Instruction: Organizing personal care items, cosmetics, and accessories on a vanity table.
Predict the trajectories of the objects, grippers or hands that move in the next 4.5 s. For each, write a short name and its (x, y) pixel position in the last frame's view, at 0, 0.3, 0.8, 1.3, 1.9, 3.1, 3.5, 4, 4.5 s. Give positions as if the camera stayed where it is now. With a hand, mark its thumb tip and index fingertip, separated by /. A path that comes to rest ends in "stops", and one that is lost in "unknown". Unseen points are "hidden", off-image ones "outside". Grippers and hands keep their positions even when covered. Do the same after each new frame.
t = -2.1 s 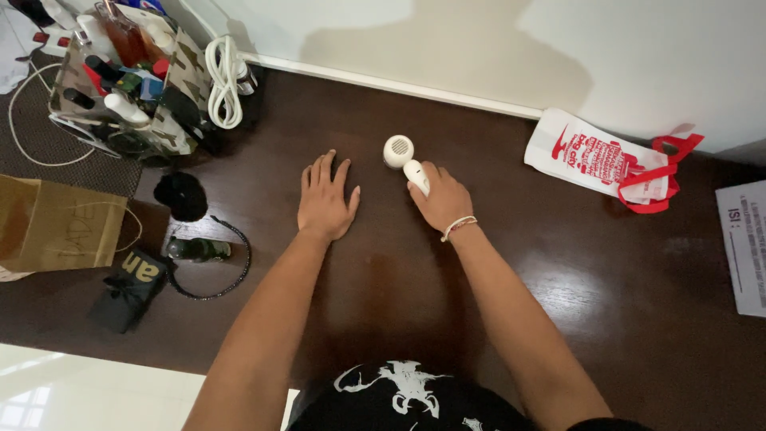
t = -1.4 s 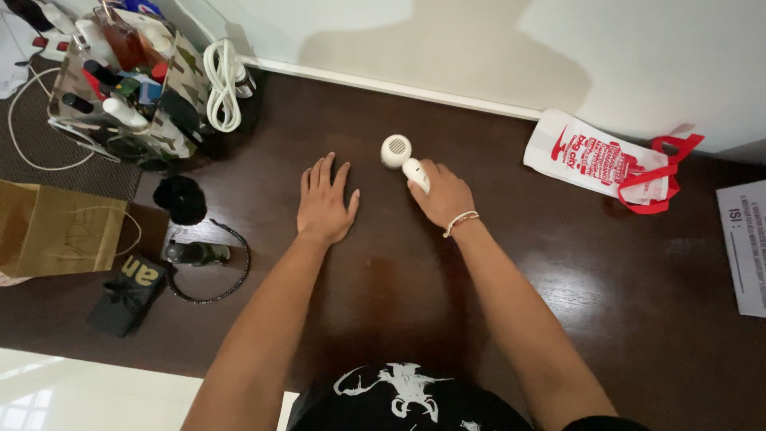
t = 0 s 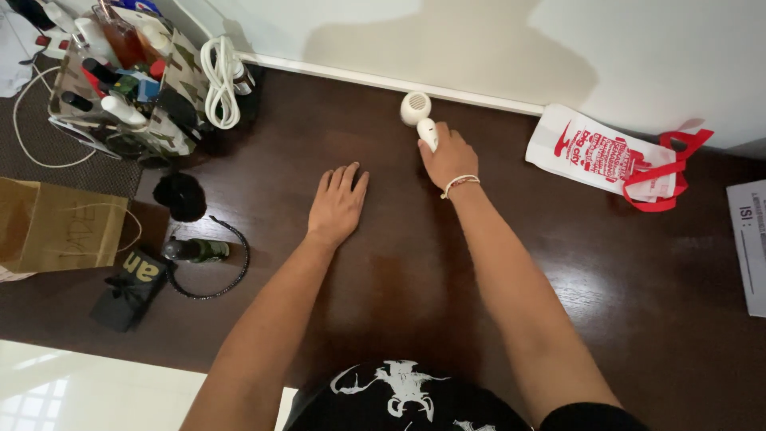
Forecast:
small white handheld device with round grille head: (424, 123) (426, 139) (421, 144) (417, 157) (431, 165) (424, 144) (439, 121) (431, 120) (452, 131)
left hand: (362, 192)/(363, 171) (361, 192)/(363, 172) (361, 192)/(363, 171) (361, 192)/(364, 171) (363, 191)/(364, 170) (395, 196)/(382, 171) stops
right hand: (422, 143)/(438, 129) (422, 158)/(439, 144) (420, 163)/(434, 148) (415, 177)/(430, 160) (430, 185)/(444, 168) (425, 164)/(437, 149) (438, 141)/(453, 132) (428, 140)/(443, 129) (446, 148)/(464, 136)

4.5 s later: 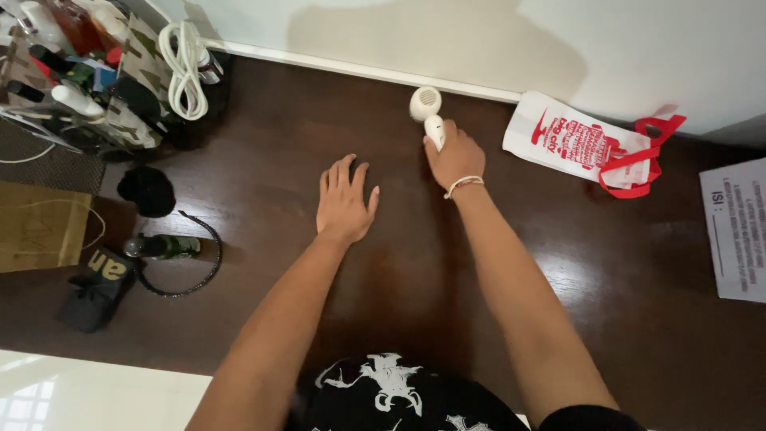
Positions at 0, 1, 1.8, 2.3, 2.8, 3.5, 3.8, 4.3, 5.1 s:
small white handheld device with round grille head: (432, 121) (421, 158) (422, 166) (423, 161) (424, 152) (426, 149) (414, 129) (439, 121) (423, 137)
right hand: (427, 139)/(444, 127) (419, 177)/(433, 159) (422, 185)/(435, 164) (423, 182)/(434, 163) (422, 172)/(435, 155) (423, 168)/(437, 155) (412, 148)/(427, 133) (433, 140)/(450, 128) (419, 156)/(435, 143)

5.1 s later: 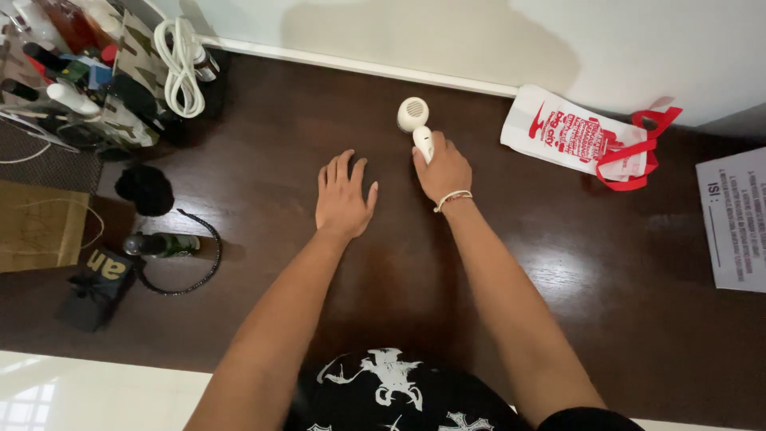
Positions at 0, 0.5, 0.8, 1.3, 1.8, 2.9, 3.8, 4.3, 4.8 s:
small white handheld device with round grille head: (420, 132) (419, 139) (430, 142) (425, 150) (418, 155) (424, 165) (431, 155) (441, 142) (425, 121)
left hand: (375, 186)/(361, 159) (374, 185)/(360, 159) (374, 185)/(359, 158) (373, 184)/(360, 158) (374, 185)/(361, 158) (374, 182)/(361, 156) (371, 183)/(361, 160) (390, 171)/(379, 147) (403, 180)/(393, 153)
right hand: (416, 151)/(432, 138) (413, 157)/(432, 145) (422, 159)/(439, 150) (417, 170)/(437, 157) (412, 174)/(431, 161) (422, 184)/(437, 170) (430, 174)/(443, 159) (438, 161)/(453, 143) (423, 141)/(435, 126)

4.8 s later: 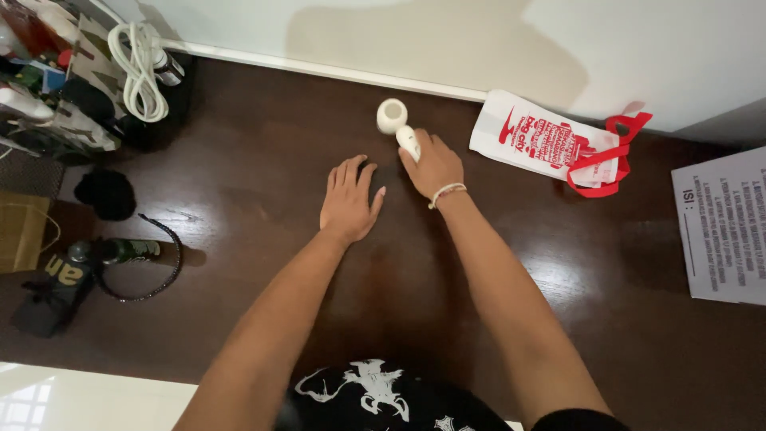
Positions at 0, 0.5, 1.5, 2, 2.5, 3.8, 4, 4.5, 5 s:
small white handheld device with round grille head: (403, 132) (425, 121) (422, 122) (426, 147) (407, 164) (419, 163) (428, 163) (430, 156) (428, 151)
right hand: (402, 151)/(414, 136) (420, 140)/(437, 127) (417, 140)/(434, 131) (420, 166)/(436, 154) (407, 184)/(421, 164) (418, 182)/(432, 165) (427, 181)/(440, 165) (429, 174)/(442, 157) (430, 168)/(441, 151)

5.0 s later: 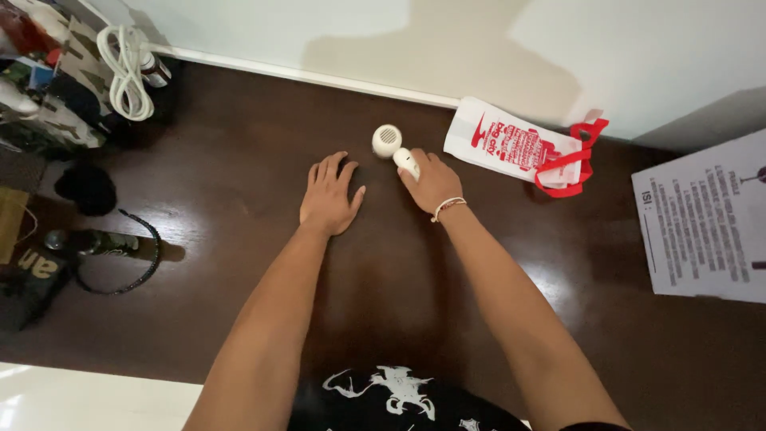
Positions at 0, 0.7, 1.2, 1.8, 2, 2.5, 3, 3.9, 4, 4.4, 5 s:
small white handheld device with round grille head: (400, 154) (425, 132) (414, 130) (431, 158) (422, 156) (432, 146) (409, 124) (400, 155) (394, 162) (403, 170) (418, 142)
right hand: (402, 171)/(412, 155) (420, 148)/(437, 139) (409, 146)/(424, 136) (426, 175)/(441, 164) (419, 171)/(434, 163) (426, 162)/(444, 159) (406, 141)/(422, 132) (396, 172)/(411, 162) (394, 180)/(408, 167) (402, 188)/(414, 177) (414, 158)/(431, 150)

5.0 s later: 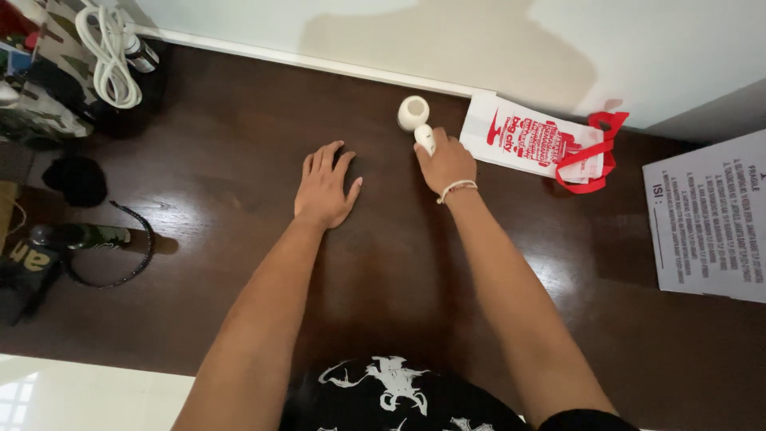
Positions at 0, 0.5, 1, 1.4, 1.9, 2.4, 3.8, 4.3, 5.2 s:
small white handheld device with round grille head: (421, 129) (417, 113) (409, 122) stops
white tote bag with red print and handles: (537, 140) (537, 140) (537, 140) (537, 134) (406, 169) (402, 179) (317, 230) (319, 228) (266, 229)
left hand: (360, 180)/(351, 152) (359, 180)/(350, 152) (356, 182)/(350, 156) (382, 195)/(379, 170) (350, 139)/(400, 129) (379, 222)/(379, 199) (304, 209)/(311, 202) (291, 218)/(256, 190) (284, 221)/(283, 206)
right hand: (417, 146)/(435, 139) (411, 130)/(432, 116) (452, 156)/(476, 131) (474, 140)/(477, 135) (415, 211)/(410, 200) (467, 123)/(462, 107) (354, 221)/(363, 194) (351, 231)/(349, 212) (332, 235)/(337, 191)

